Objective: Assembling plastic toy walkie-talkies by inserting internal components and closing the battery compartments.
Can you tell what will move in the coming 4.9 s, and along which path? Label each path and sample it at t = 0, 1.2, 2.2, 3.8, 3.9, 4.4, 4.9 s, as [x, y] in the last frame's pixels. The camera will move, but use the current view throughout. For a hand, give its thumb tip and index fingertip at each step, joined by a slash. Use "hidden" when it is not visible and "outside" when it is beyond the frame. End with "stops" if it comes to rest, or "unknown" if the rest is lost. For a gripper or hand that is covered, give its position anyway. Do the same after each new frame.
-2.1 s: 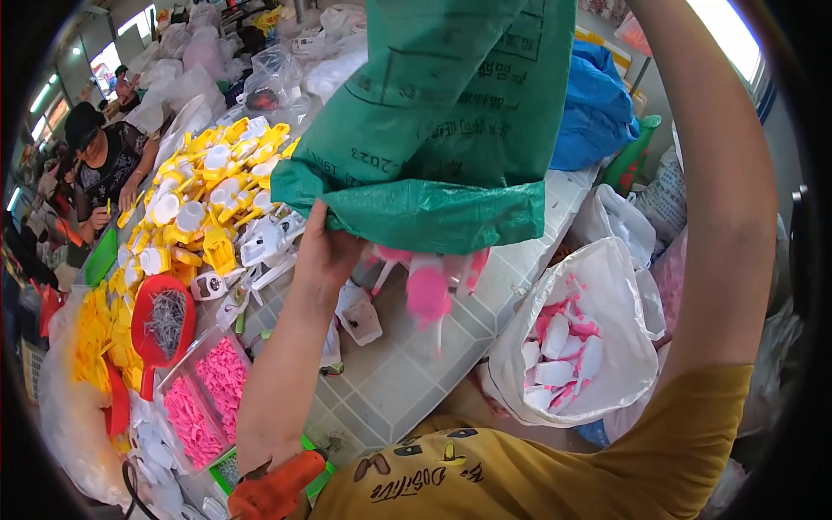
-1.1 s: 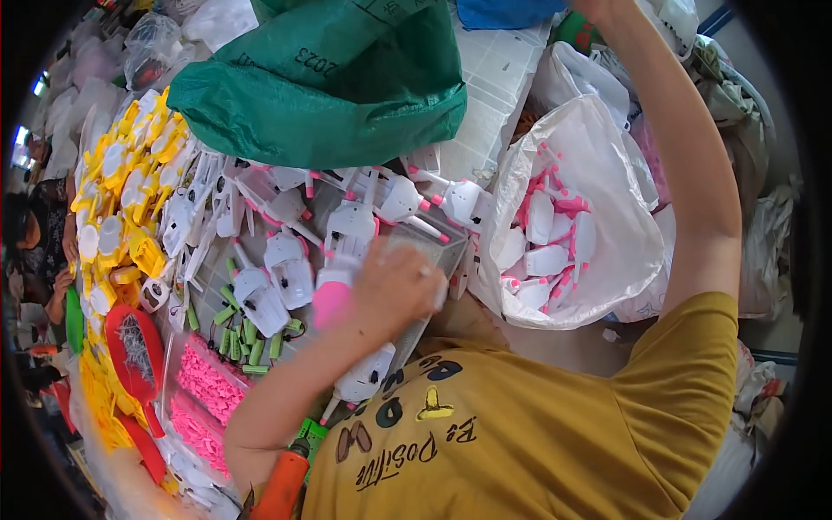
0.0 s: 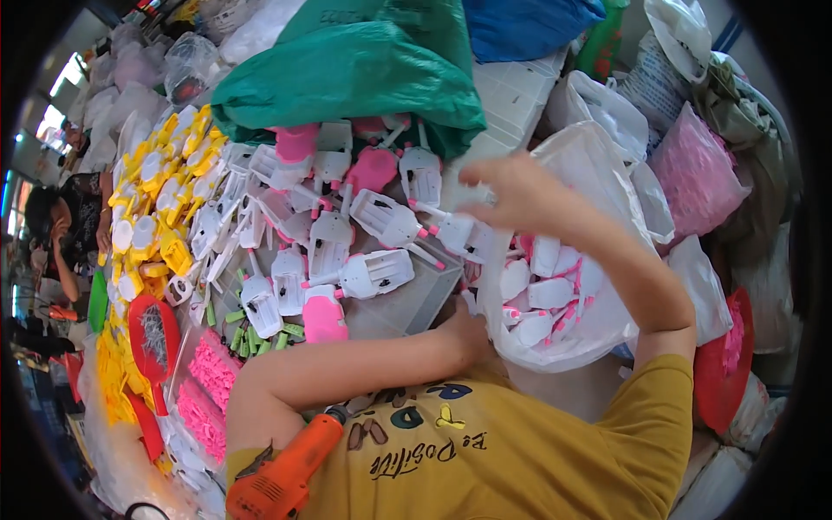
green woven sack: [358, 71] [385, 26] outside [319, 19] [339, 19] outside [629, 37]
white and pink toy walkie-talkie: [471, 302] hidden [302, 339] stops
white and pink toy walkie-talkie: [324, 316] [323, 307] [293, 301] stops
left hand: [497, 346]/[520, 320] [353, 376]/[368, 346] [218, 147]/[253, 132] [198, 102]/[235, 78] [208, 110]/[251, 89] [234, 157]/[265, 153] [254, 251]/[266, 240]
right hand: [469, 213]/[465, 181] outside/[488, 21] outside unknown

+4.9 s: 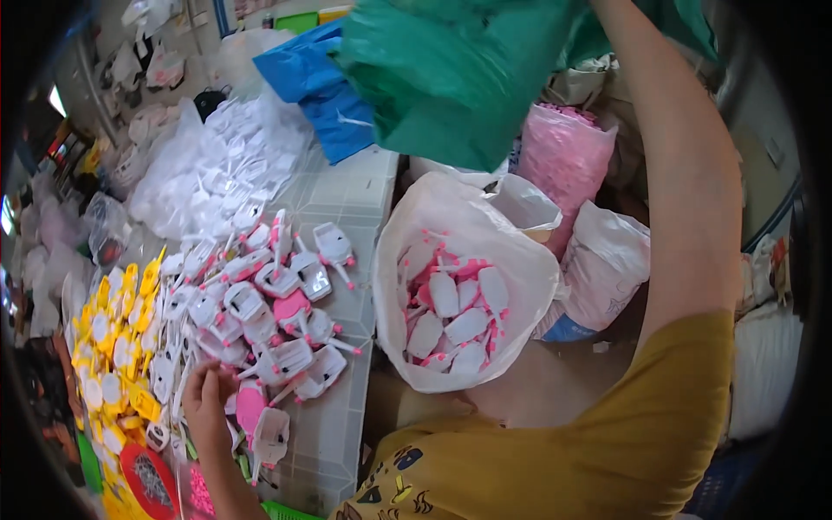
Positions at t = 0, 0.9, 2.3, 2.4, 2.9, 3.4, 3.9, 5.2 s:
green woven sack: [462, 71] [559, 147] [540, 262] stops
white and pink toy walkie-talkie: [270, 435] [270, 435] [270, 435] [270, 435] [276, 432] [313, 438] [306, 438] [306, 450]
left hand: [209, 371]/[215, 361] [206, 467]/[195, 455] outside outside outside [239, 447]/[217, 427] [246, 410]/[235, 403] [300, 481]/[294, 472]
right hand: outside [591, 232]/[586, 240] [436, 418]/[436, 412] [396, 446]/[390, 440] [292, 436]/[261, 425] [305, 437]/[292, 420] [300, 426]/[282, 419] [308, 458]/[287, 437]

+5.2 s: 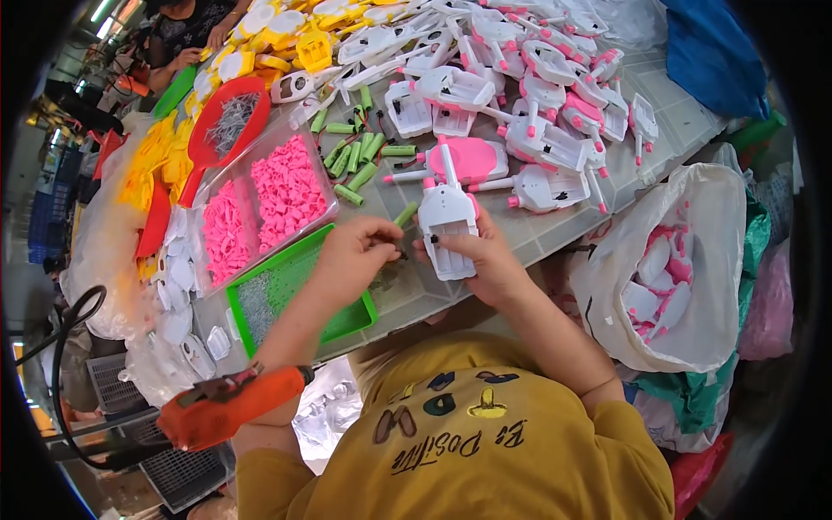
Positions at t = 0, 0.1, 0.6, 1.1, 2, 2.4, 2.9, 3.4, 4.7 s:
white and pink toy walkie-talkie: [449, 229] [451, 227] [450, 227] [447, 230] [446, 237] [446, 240] [447, 237] [443, 232] [465, 226]
green battery with wire: [406, 214] [408, 215] [409, 207] [402, 191] [429, 190] [432, 193] [437, 198] [422, 188] [405, 240]
left hand: [391, 249]/[395, 235] [395, 253]/[401, 237] [396, 241]/[403, 222] [394, 238]/[393, 209] [416, 232]/[420, 215] [420, 232]/[424, 216] [419, 238]/[425, 224] [416, 242]/[422, 230] [404, 248]/[407, 219]
right hand: [442, 238]/[438, 198] [443, 237]/[439, 196] [446, 241]/[439, 199] [441, 239]/[433, 206] [436, 240]/[427, 208] [434, 243]/[427, 211] [439, 241]/[430, 207] [436, 236]/[430, 203] [463, 238]/[456, 194]

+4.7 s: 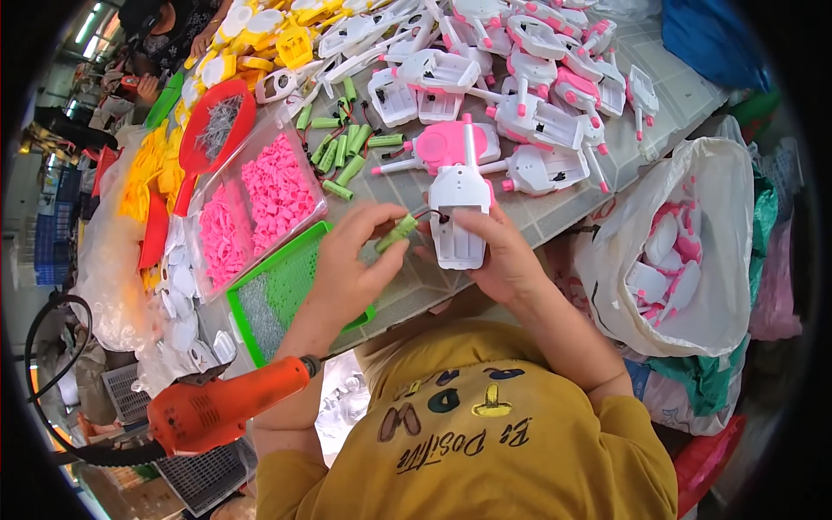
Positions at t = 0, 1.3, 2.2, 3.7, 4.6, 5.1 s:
white and pink toy walkie-talkie: [459, 214] [446, 212] [413, 209] [403, 210] [396, 194] [406, 192]
green battery with wire: [397, 233] [452, 238] [426, 220] [416, 227] hidden hidden
left hand: [396, 242]/[396, 211] [449, 237]/[443, 222] [327, 230]/[322, 212] [228, 383]/[222, 377] [382, 247]/[353, 201] [387, 243]/[362, 201]
right hand: [457, 228]/[447, 181] [472, 205]/[443, 180] [416, 237]/[399, 175] [408, 230]/[388, 171] [442, 162]/[400, 152] [396, 219]/[405, 164]

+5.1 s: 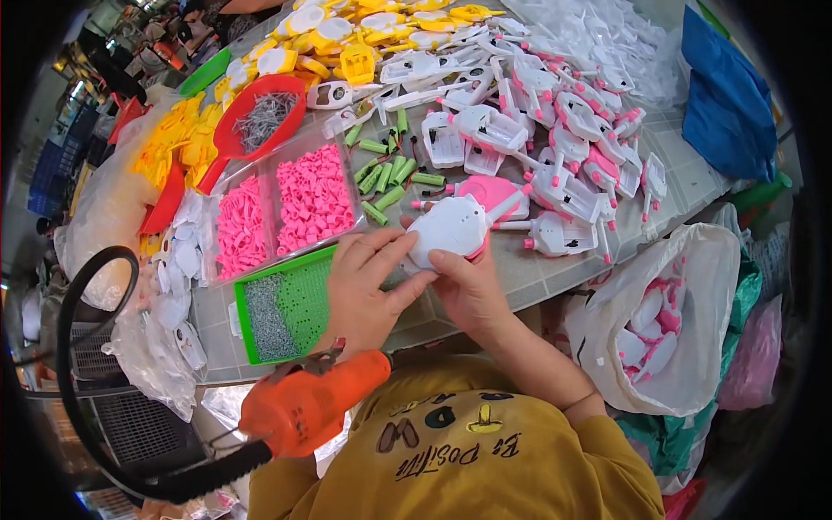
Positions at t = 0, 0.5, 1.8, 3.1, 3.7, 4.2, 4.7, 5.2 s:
white and pink toy walkie-talkie: [446, 231] [444, 244] [436, 263] [426, 279] [423, 278] [427, 278] [439, 272] [576, 282]
white battery cover: [435, 238] [429, 248] [428, 274] [406, 282] [405, 282] [411, 279] [425, 268] [571, 273]
orange electric screwdriver: [309, 400] [309, 400] [214, 348] [260, 352] [264, 302] [301, 286] [249, 358] [230, 378]
left hand: [419, 273]/[408, 231] [418, 277]/[402, 231] [266, 369]/[246, 295] [343, 326]/[319, 302] [354, 289]/[334, 259] [384, 289]/[369, 280] [294, 376]/[339, 330] [442, 340]/[460, 303]
right hand: [432, 254]/[446, 206] [432, 273]/[450, 211] [429, 272]/[470, 233] [422, 306]/[404, 275] [417, 303]/[407, 276] [416, 307]/[406, 278] [435, 293]/[432, 250] [555, 297]/[587, 258]

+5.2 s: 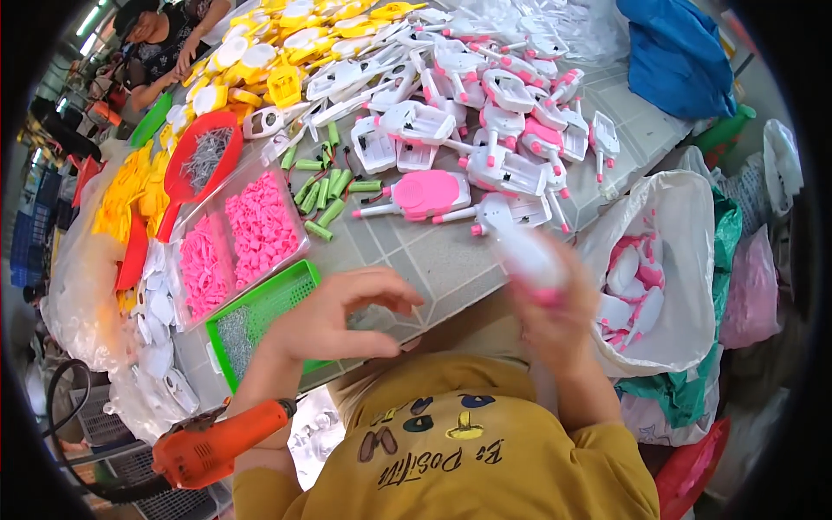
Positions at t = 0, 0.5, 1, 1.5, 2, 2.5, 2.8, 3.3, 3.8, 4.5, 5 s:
white and pink toy walkie-talkie: [429, 194] [429, 194] [414, 195] [412, 268] [427, 263] [446, 259] [443, 260] stops
green battery with wire: hidden hidden hidden hidden [365, 297] [375, 294] [385, 280] [365, 293] [374, 295] [379, 299] [387, 299]
left hand: [394, 344]/[410, 303] [386, 218]/[385, 205] [381, 202]/[381, 184] [322, 233]/[326, 229] [359, 297]/[372, 289] [386, 250]/[380, 242] [388, 262]/[389, 253] [391, 278]/[390, 266] [400, 279]/[396, 273] [403, 279]/[397, 274] [408, 279]/[405, 269]
right hand: [512, 279]/[537, 234] [651, 259]/[673, 234] [416, 218]/[411, 171] [417, 271]/[411, 231] [422, 263]/[424, 226] [438, 257]/[444, 224] [437, 257]/[443, 223] [427, 259]/[437, 225] [425, 263]/[438, 231] stops

